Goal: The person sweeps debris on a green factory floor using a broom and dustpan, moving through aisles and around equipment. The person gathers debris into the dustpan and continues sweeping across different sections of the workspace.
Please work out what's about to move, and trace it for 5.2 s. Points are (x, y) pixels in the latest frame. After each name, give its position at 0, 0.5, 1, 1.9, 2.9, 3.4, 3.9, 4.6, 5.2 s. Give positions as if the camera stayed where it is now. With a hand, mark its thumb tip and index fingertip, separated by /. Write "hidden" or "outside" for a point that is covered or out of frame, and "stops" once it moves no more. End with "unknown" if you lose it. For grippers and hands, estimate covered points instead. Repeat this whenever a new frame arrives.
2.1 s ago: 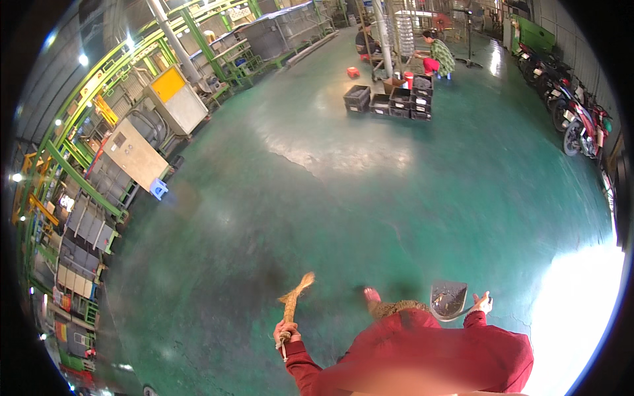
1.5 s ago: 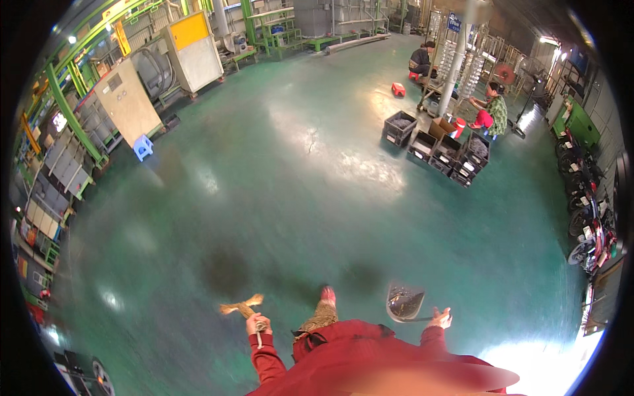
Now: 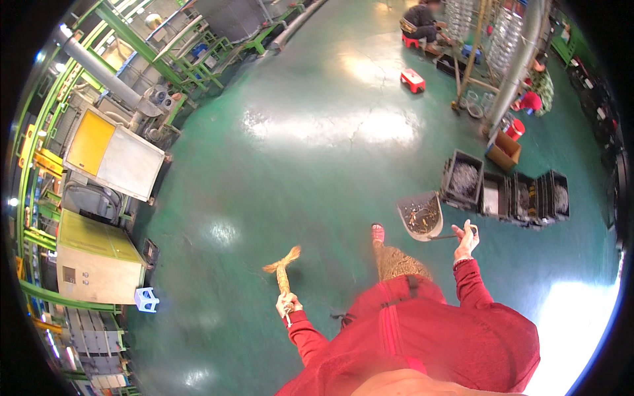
straw broom: (282, 277) (283, 223) (313, 103) (309, 53) (323, 8) (346, 4) outside outside outside
gray long-handled dustpan: (421, 217) (391, 128) (379, 70) (360, 16) outside outside outside outside outside
left hand: (282, 292)/(283, 295) (289, 222)/(288, 226) (315, 109)/(314, 111) (312, 54)/(310, 54) (326, 10)/(323, 10) (345, 5)/(343, 4) outside outside outside
right hand: (470, 219)/(468, 227) (436, 118)/(436, 124) (408, 61)/(409, 64) (380, 11)/(380, 12) outside outside outside outside outside

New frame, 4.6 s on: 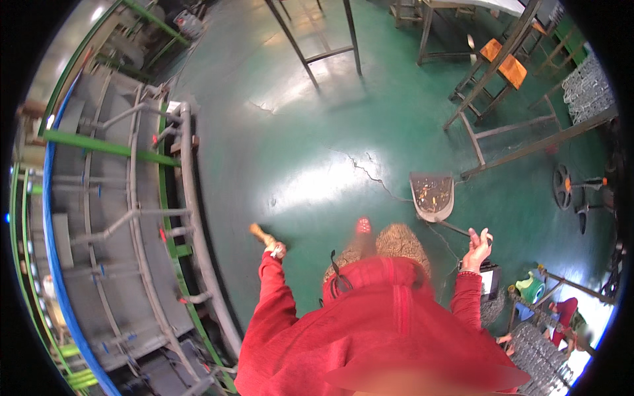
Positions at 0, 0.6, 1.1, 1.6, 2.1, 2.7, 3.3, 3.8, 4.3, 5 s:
straw broom: (268, 241) (335, 95) (358, 33) (366, 38) (376, 27) (334, 11) (363, 8) (327, 10) outside outside
gray long-handled dustpan: (433, 197) (418, 103) (419, 67) (418, 62) (415, 51) (421, 42) (420, 36) (418, 50) (410, 52) (410, 47)
left hand: (278, 240)/(279, 245) (343, 133)/(335, 127) (340, 57)/(336, 51) (348, 59)/(347, 54) (349, 40)/(346, 41) (354, 23)/(354, 22) (381, 22)/(372, 22) (348, 16)/(348, 17) (351, 11)/(343, 9) (345, 3)/(339, 0)
right hand: (487, 230)/(485, 234) (471, 137)/(469, 142) (459, 98)/(457, 103) (449, 83)/(445, 87) (448, 70)/(445, 73) (456, 58)/(455, 61) (458, 43)/(459, 50) (452, 48)/(458, 59) (453, 44)/(456, 51) (441, 50)/(446, 49)

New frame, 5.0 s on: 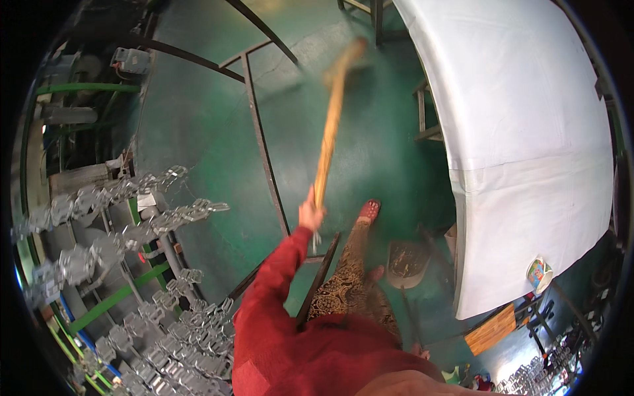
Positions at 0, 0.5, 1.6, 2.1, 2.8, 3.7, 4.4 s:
straw broom: (333, 119) (345, 83) (363, 306) (411, 233) (366, 304) (374, 320) (353, 292)
gray long-handled dustpan: (407, 264) (403, 262) (398, 331) (394, 331) (388, 342) (356, 357) (336, 361)
left hand: (321, 208)/(310, 185) (343, 123)/(338, 111) (312, 342)/(318, 323) (370, 258)/(379, 243) (309, 325)/(322, 315) (321, 317)/(337, 312) (322, 301)/(325, 298)
right hand: (407, 354)/(418, 346) (401, 363)/(413, 355) (397, 365)/(397, 365) (380, 379)/(379, 378) (369, 379)/(368, 378) (333, 380)/(331, 379) (315, 383)/(314, 381)

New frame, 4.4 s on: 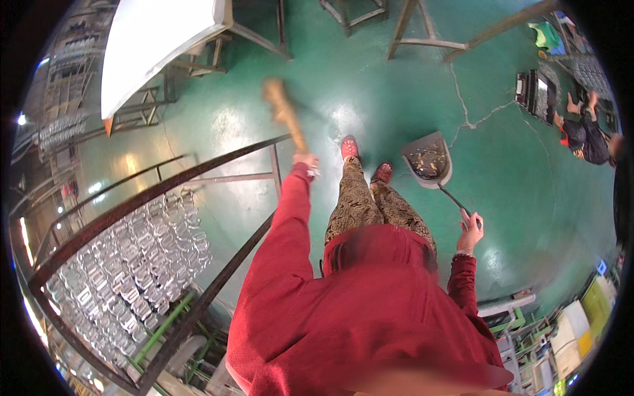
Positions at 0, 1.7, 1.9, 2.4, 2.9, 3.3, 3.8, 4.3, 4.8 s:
straw broom: (290, 119) (346, 151) (319, 216) (287, 200) (368, 171) (386, 160) (378, 129) (453, 139) (450, 160)
gray long-handled dustpan: (429, 161) (440, 158) (433, 166) (425, 165) (454, 177) (457, 184) (467, 167) (491, 163) (505, 173)
left hand: (310, 158)/(309, 154) (346, 221)/(334, 201) (338, 286)/(321, 268) (316, 215)/(314, 214) (385, 220)/(379, 208) (374, 218)/(367, 198) (382, 177)/(377, 167) (447, 174)/(445, 167) (440, 202)/(437, 201)
right hand: (476, 213)/(473, 215) (503, 204)/(498, 204) (501, 209)/(498, 209) (509, 207)/(506, 208) (500, 216)/(499, 217) (499, 219)/(497, 220) (509, 220)/(506, 221) (524, 209)/(521, 211) (523, 216)/(521, 217)

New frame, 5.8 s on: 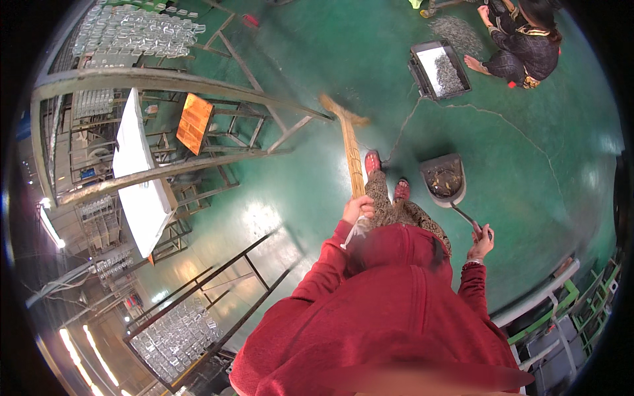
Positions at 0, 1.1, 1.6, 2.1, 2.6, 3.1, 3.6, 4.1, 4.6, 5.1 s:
straw broom: (351, 148) (419, 161) (367, 104) (326, 88) (318, 94) (293, 75) (299, 83) (303, 33) (274, 91) (262, 52)
gray long-handled dustpan: (444, 180) (463, 188) (464, 217) (437, 174) (390, 117) (346, 65) (344, 23) (348, 4) (337, 2) (331, 1)
left hand: (368, 197)/(365, 201) (380, 187)/(383, 184) (346, 133)/(347, 126) (300, 140)/(304, 121) (314, 131)/(313, 125) (327, 122)/(303, 119) (341, 76)/(339, 80) (327, 50)/(323, 53) (290, 82)/(292, 84) (284, 48)/(281, 51)
right hand: (488, 224)/(485, 227) (493, 279)/(487, 276) (493, 280)/(490, 281) (481, 255)/(476, 253) (464, 170)/(463, 174) (417, 69)/(417, 74) (411, 15)/(412, 20) outside outside outside

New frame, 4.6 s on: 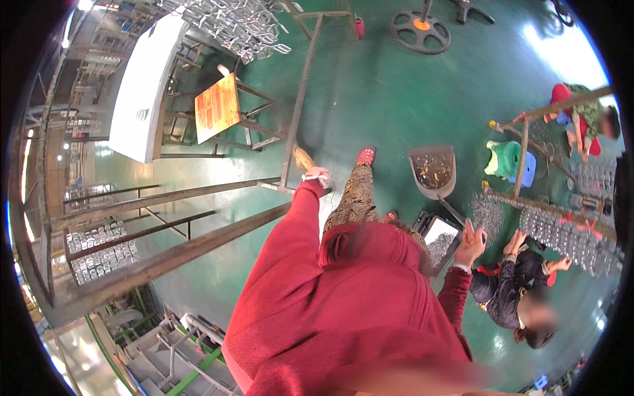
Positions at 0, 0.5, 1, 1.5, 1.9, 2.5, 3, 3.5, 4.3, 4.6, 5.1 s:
straw broom: (305, 161) (335, 104) (329, 52) (342, 52) (359, 90) (372, 115) (394, 106) (392, 143) (398, 113) (401, 109) (401, 100)
gray long-handled dustpan: (433, 171) (434, 153) (419, 136) (421, 121) (422, 127) (426, 174) (437, 194) (465, 219) (436, 204) (435, 190) (461, 173)
left hand: (325, 167)/(324, 172) (354, 126)/(349, 126) (337, 85)/(331, 81) (342, 78)/(335, 73) (345, 139)/(338, 124) (341, 149)/(343, 143) (365, 123)/(363, 120) (348, 127)/(353, 129) (363, 113)/(372, 112) (350, 108)/(365, 103) (360, 98)/(373, 98)
right hand: (482, 229)/(480, 229) (475, 227)/(471, 228) (470, 215)/(465, 217) (466, 201)/(460, 201) (452, 216)/(448, 219) (421, 246)/(417, 247) (413, 311)/(408, 307) (432, 381)/(426, 372) (435, 346)/(428, 339) (434, 328)/(428, 321) (463, 313)/(461, 304)

